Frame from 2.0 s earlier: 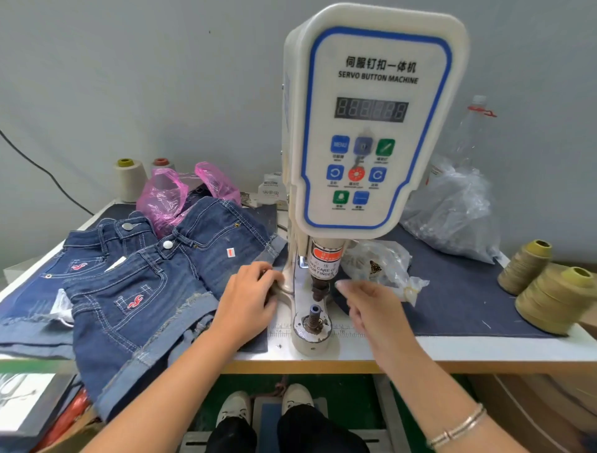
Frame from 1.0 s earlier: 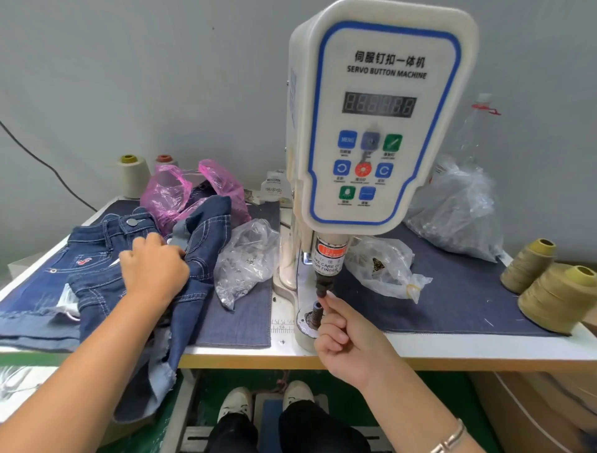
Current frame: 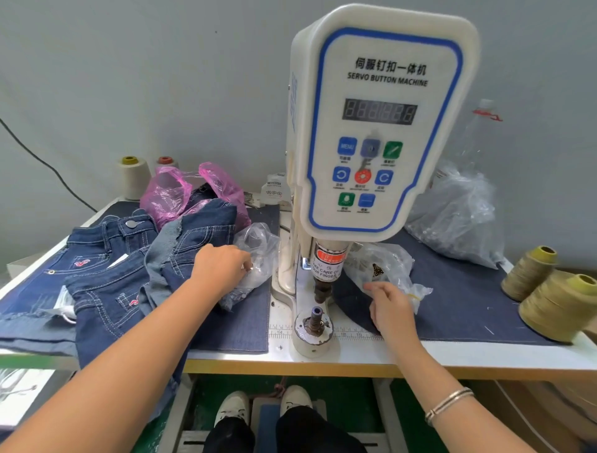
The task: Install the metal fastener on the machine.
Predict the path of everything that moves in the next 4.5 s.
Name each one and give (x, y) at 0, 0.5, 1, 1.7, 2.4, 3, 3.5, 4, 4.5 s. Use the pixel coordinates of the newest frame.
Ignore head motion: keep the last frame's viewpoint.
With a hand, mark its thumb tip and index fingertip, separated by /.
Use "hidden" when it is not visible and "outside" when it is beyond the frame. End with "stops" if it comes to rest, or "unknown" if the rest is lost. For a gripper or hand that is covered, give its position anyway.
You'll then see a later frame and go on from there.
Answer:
silver rivet back: hidden hidden hidden hidden (306, 297) (316, 305) stops
left hand: (243, 261)/(250, 262) (243, 258)/(243, 260) (241, 259)/(242, 260) (239, 261)/(245, 263) (303, 303)/(305, 297) (310, 307)/(312, 297) (315, 309)/(310, 292) stops
right hand: (374, 286)/(361, 285) (366, 294)/(356, 291) (364, 294)/(354, 292) (364, 295)/(353, 293) (366, 292)/(356, 293) (365, 293)/(356, 294) (367, 293)/(357, 293) (368, 294)/(357, 291) (324, 317)/(317, 306)

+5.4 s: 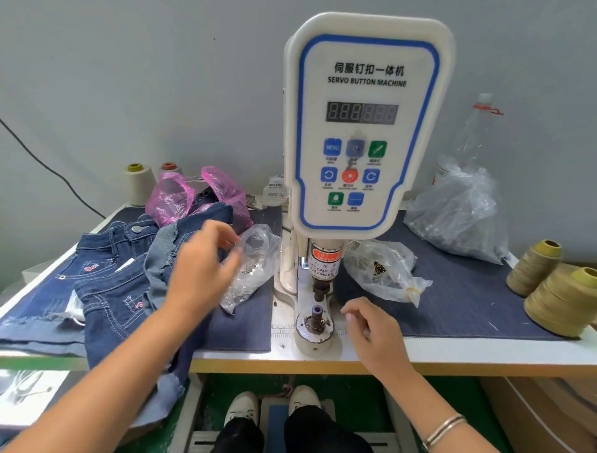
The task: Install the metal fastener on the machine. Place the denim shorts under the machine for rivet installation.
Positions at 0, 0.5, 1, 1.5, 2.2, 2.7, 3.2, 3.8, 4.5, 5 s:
blue denim shorts: (149, 297) (162, 312) (181, 303) (179, 302) (162, 357) (258, 373) (293, 373) (298, 382) (302, 362) (306, 366)
left hand: (238, 250)/(234, 240) (218, 256)/(232, 244) (169, 255)/(152, 250) (167, 216)/(166, 215) (206, 287)/(220, 272) (271, 320)/(280, 325) (290, 338)/(299, 337) (286, 341)/(302, 342) (305, 306)/(308, 301) (305, 330)/(318, 304)
right hand: (347, 311)/(341, 315) (338, 323)/(333, 326) (331, 336)/(320, 338) (303, 336)/(293, 340) (201, 300)/(212, 302) (301, 334)/(289, 330) (328, 328)/(315, 327) (329, 344)/(313, 348) (326, 294)/(319, 302) (326, 286)/(317, 291)

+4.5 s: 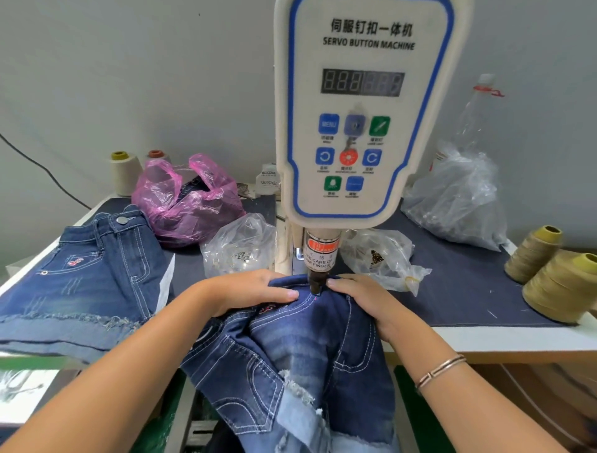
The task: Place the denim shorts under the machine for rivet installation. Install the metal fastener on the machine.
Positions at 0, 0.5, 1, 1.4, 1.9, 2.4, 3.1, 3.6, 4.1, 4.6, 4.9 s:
blue denim shorts: (298, 360) (303, 364) (304, 368) (303, 368) (302, 369) (301, 369) (302, 369) (243, 359) (154, 255) (159, 284) (125, 285)
brass rivet cap: hidden hidden hidden hidden hidden (313, 302) (315, 314) (227, 290) (129, 179) hidden hidden
left hand: (300, 298)/(305, 292) (302, 323)/(315, 295) (303, 328)/(316, 290) (301, 327)/(313, 288) (300, 325)/(312, 296) (302, 326)/(315, 294) (306, 318)/(319, 312) (224, 274)/(231, 262) (107, 169)/(99, 172) (146, 237)/(137, 218) (249, 250)/(264, 244)
right hand: (323, 285)/(316, 293) (322, 277)/(314, 282) (322, 277)/(314, 283) (321, 276)/(313, 282) (321, 277)/(313, 285) (321, 277)/(313, 284) (327, 282)/(311, 284) (381, 252)/(374, 263) (373, 255)/(379, 250) (380, 260)/(379, 261) (379, 260)/(377, 259)

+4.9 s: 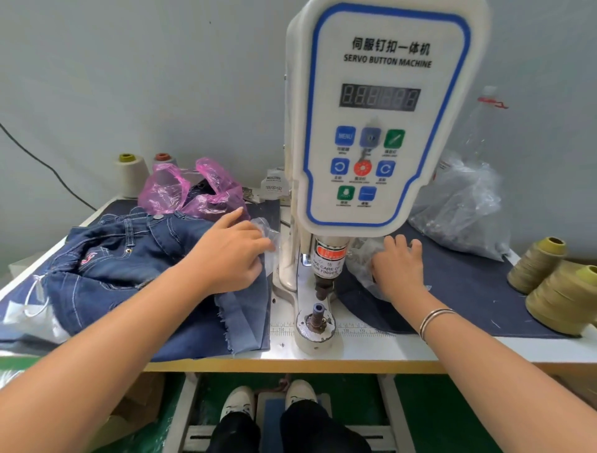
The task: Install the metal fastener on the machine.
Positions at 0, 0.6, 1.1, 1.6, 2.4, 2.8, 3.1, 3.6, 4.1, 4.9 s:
left hand: (255, 255)/(270, 250) (234, 268)/(231, 264) (243, 265)/(246, 267) (242, 262)/(239, 265) (245, 259)/(244, 265) (267, 255)/(270, 260) (286, 267)/(294, 271) (242, 231)/(246, 236) (236, 241)/(241, 245) (321, 300)/(326, 304)
right hand: (383, 267)/(380, 267) (378, 264)/(378, 266) (322, 302)/(323, 314) (321, 299)/(317, 308) (329, 297)/(318, 306) (362, 282)/(360, 282) (358, 292)/(349, 291) stops

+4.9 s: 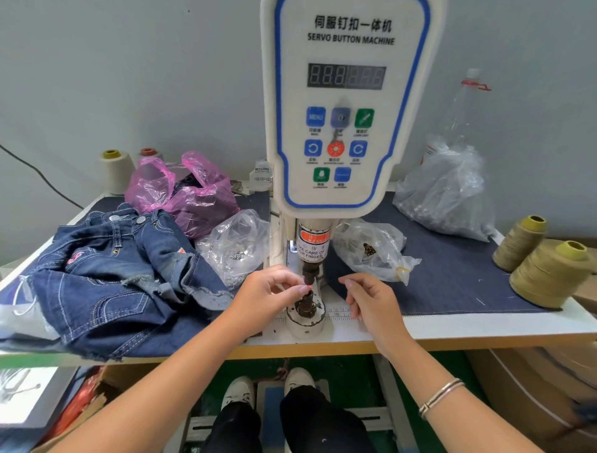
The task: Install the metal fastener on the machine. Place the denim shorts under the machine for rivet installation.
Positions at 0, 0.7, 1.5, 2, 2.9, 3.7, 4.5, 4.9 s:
blue denim shorts: (126, 285) (126, 285) (148, 290) (165, 302) (185, 317) (264, 370) (317, 350) (314, 345)
left hand: (309, 285)/(313, 288) (308, 289)/(310, 290) (160, 213)/(133, 214) (222, 253)/(230, 246) (189, 235)/(198, 242) (260, 327)/(265, 317) (287, 308)/(300, 283) (279, 286)/(291, 265)
right hand: (347, 281)/(338, 280) (347, 281)/(338, 280) (348, 282)/(339, 280) (330, 300)/(322, 317) (237, 299)/(230, 259) (305, 325)/(283, 315) (336, 277)/(334, 283) (337, 298)/(320, 274)

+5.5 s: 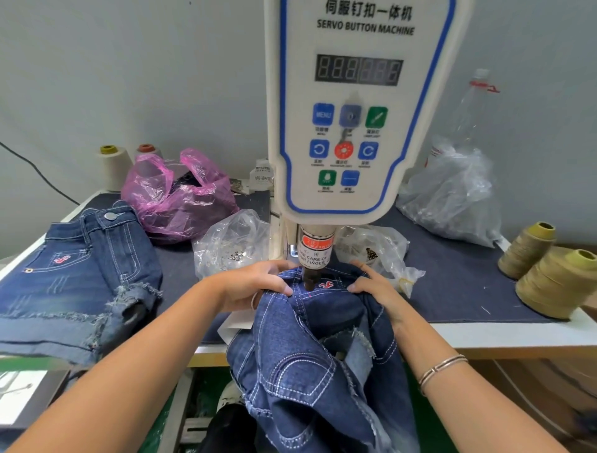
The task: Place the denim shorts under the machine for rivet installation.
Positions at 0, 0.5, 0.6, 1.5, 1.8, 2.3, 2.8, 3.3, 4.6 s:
blue denim shorts: (317, 355) (317, 357) (316, 357) (315, 359) (314, 359) (314, 361) (315, 361) (317, 362) (196, 363)
left hand: (290, 296)/(305, 275) (294, 300)/(307, 277) (296, 298)/(302, 273) (291, 300)/(303, 297) (292, 300)/(306, 297) (291, 299)/(307, 293) (288, 302)/(302, 285) (298, 299)/(309, 288) (153, 186)/(144, 217)
right hand: (344, 290)/(338, 265) (345, 290)/(338, 267) (345, 290)/(339, 267) (348, 290)/(342, 266) (347, 290)/(340, 266) (347, 289)/(340, 265) (347, 290)/(341, 266) (344, 289)/(337, 266) (327, 405)/(332, 410)

